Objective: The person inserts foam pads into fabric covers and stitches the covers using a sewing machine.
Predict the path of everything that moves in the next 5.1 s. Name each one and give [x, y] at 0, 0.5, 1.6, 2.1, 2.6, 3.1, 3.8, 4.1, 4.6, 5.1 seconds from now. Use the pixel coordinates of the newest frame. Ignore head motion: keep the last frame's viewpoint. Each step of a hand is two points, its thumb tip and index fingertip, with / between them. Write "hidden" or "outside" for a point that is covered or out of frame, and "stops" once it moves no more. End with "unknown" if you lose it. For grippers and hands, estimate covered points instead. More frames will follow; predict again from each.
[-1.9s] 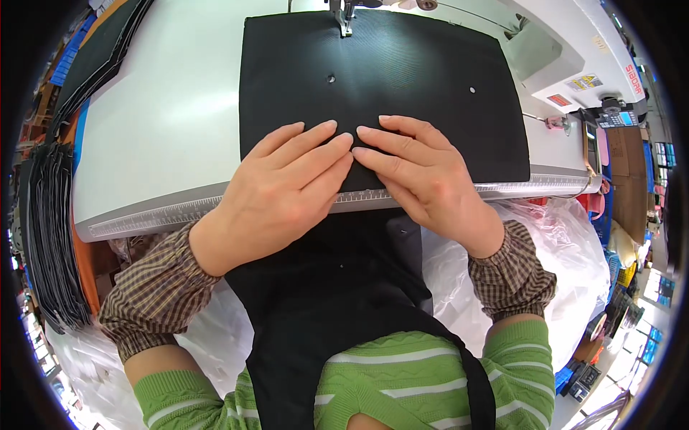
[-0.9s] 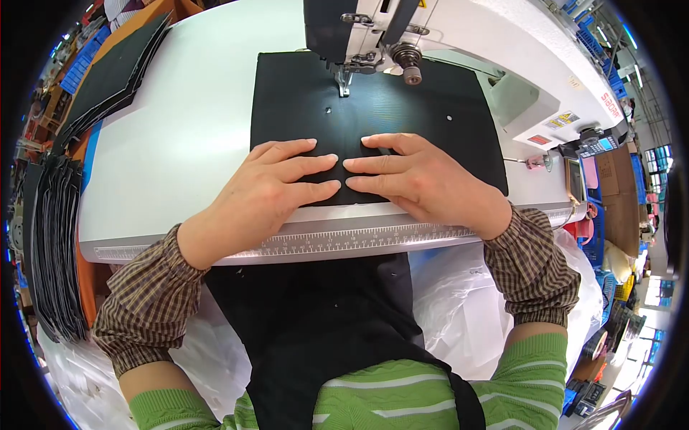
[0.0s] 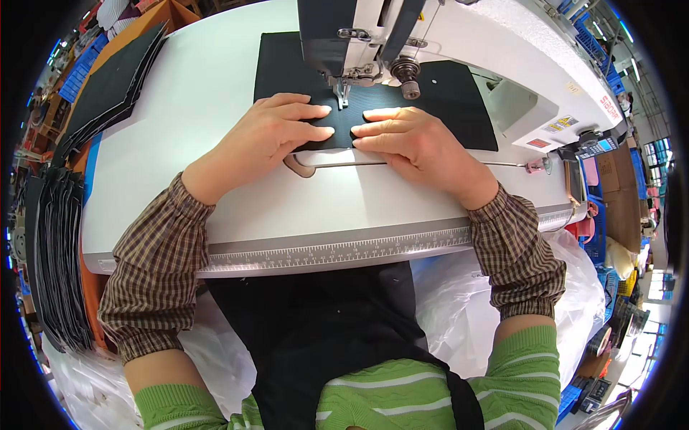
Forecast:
black fabric cover: [368, 97] [362, 78] [342, 119] [309, 200] [311, 205] [315, 200] [324, 196] [334, 203] [334, 183] [338, 128]
left hand: [300, 138]/[326, 131] [301, 104]/[323, 99] [290, 139]/[290, 131] [253, 247]/[249, 238] [339, 187]/[347, 129] [340, 180]/[341, 124] [342, 177]/[343, 125] [350, 185]/[353, 132] [332, 157]/[346, 118] [303, 183]/[323, 141]
right hand: [378, 154]/[363, 147] [376, 126]/[362, 117] [411, 121]/[406, 107] [386, 126]/[393, 107] [382, 126]/[381, 115] [378, 114]/[374, 110] [397, 84]/[410, 89] [404, 88]/[419, 99] [387, 215]/[396, 191] [465, 270]/[484, 252]

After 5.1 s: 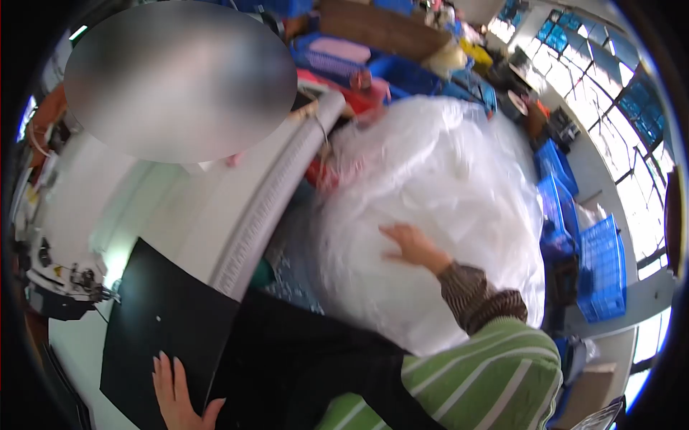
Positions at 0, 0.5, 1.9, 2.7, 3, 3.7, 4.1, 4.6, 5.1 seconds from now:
black fabric cover: [167, 333] [159, 345] [156, 342] [150, 353] [149, 352] [152, 365] [157, 376] stops
left hand: [203, 392]/[171, 358] [204, 392]/[180, 370] [187, 401]/[177, 386] [192, 411]/[171, 392] [188, 409]/[170, 394] [201, 401]/[173, 387] outside unknown
right hand: [385, 256]/[380, 227] [398, 231]/[385, 202] [238, 390]/[219, 386] [191, 366]/[174, 363] [195, 359]/[179, 355] [226, 338]/[203, 333] [198, 354]/[184, 357] [194, 348]/[188, 351] [196, 354]/[189, 358]

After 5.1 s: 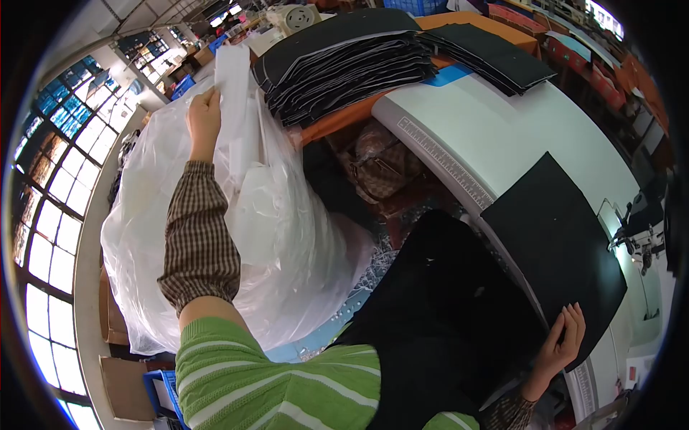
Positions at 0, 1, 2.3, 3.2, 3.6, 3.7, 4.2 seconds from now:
black fabric cover: [557, 253] [584, 307] [593, 316] [590, 310] [581, 293] [580, 288] [574, 282]
white foam pad with a hole: [231, 97] outside [529, 398] [551, 376] hidden hidden hidden
left hand: [218, 95]/[220, 95] [554, 341]/[566, 340] [550, 361]/[556, 365] [551, 351]/[559, 354] [554, 343]/[565, 339] [574, 320]/[585, 314] [580, 308]/[598, 295]
right hand: [561, 319]/[563, 310] outside [534, 406]/[544, 400] [550, 400]/[554, 401] [570, 356]/[578, 343] [564, 364]/[571, 349] [558, 372]/[563, 354]

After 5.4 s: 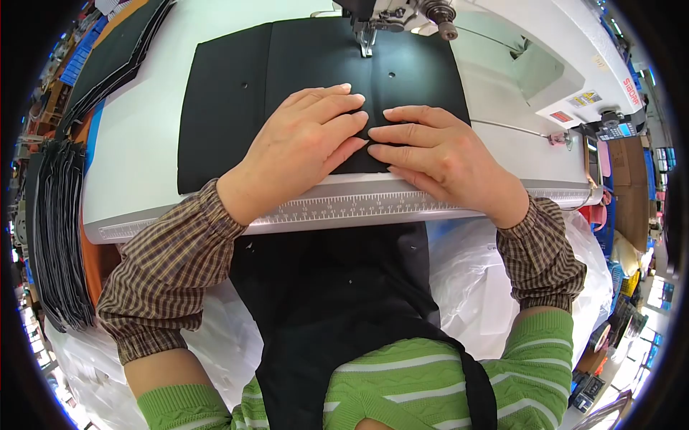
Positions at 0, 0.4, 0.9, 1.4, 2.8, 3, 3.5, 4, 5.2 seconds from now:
black fabric cover: [321, 97] [318, 70] [321, 47] [327, 28] [275, 105] [285, 154] [299, 155] [306, 156] [306, 131]
left hand: [350, 141]/[360, 119] [354, 105]/[357, 91] [356, 65]/[356, 57] [349, 41]/[346, 39] [334, 46]/[315, 41] [317, 111]/[302, 107] [361, 104]/[369, 85] [366, 100]/[370, 80] [362, 133]/[383, 112]
right hand: [398, 165]/[381, 151] [395, 132]/[379, 119] [392, 102]/[377, 89] [402, 99]/[391, 87] [386, 164]/[367, 112] [353, 238]/[329, 205] [361, 242]/[352, 227] [377, 230]/[371, 218] [396, 213]/[383, 187]

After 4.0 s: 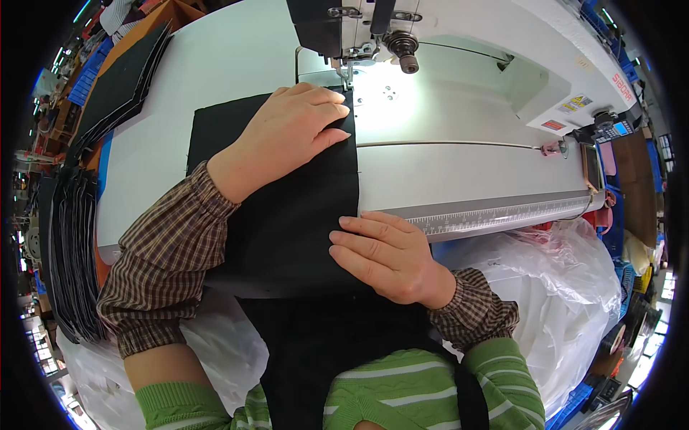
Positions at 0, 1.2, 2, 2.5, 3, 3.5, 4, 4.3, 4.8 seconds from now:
black fabric cover: [278, 193] [276, 171] [276, 159] [272, 126] [279, 120] [281, 121] [275, 113] [263, 101] [259, 74]
left hand: [335, 133]/[339, 112] [331, 167]/[349, 145] [332, 163]/[352, 140] unknown
right hand: [344, 259]/[337, 249] [364, 243]/[349, 219] [372, 224]/[350, 201] [381, 217]/[355, 197] [385, 196]/[373, 178] [371, 182]/[355, 169] [372, 208]/[356, 195] [369, 191]/[351, 176] [363, 157]/[349, 142]

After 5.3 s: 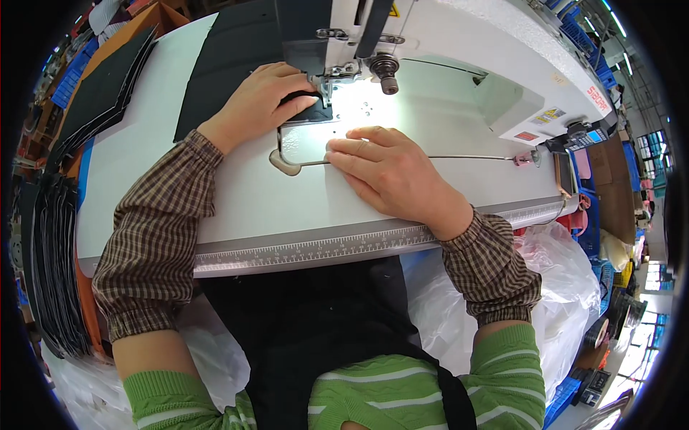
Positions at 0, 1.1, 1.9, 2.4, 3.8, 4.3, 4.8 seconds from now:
black fabric cover: [250, 64] [264, 52] [130, 77] [122, 89] [122, 89] [122, 89] hidden
black fabric cover: [28, 236] [28, 236] [28, 236] [27, 250] [198, 207] [201, 220] [198, 192]
white rectangular foam pad: hidden hidden hidden hidden [106, 383] [177, 220] [286, 235]
left hand: [308, 103]/[308, 93] [204, 18]/[202, 17] [106, 118]/[103, 122] [45, 232]/[37, 220] [103, 382]/[97, 385] [180, 269]/[173, 261] [197, 246]/[186, 230]
right hand: [349, 168]/[334, 152] [355, 241]/[343, 216] [400, 189]/[388, 173] [394, 187]/[383, 171] [252, 193]/[239, 190] [224, 254]/[188, 257] [304, 227]/[284, 216]

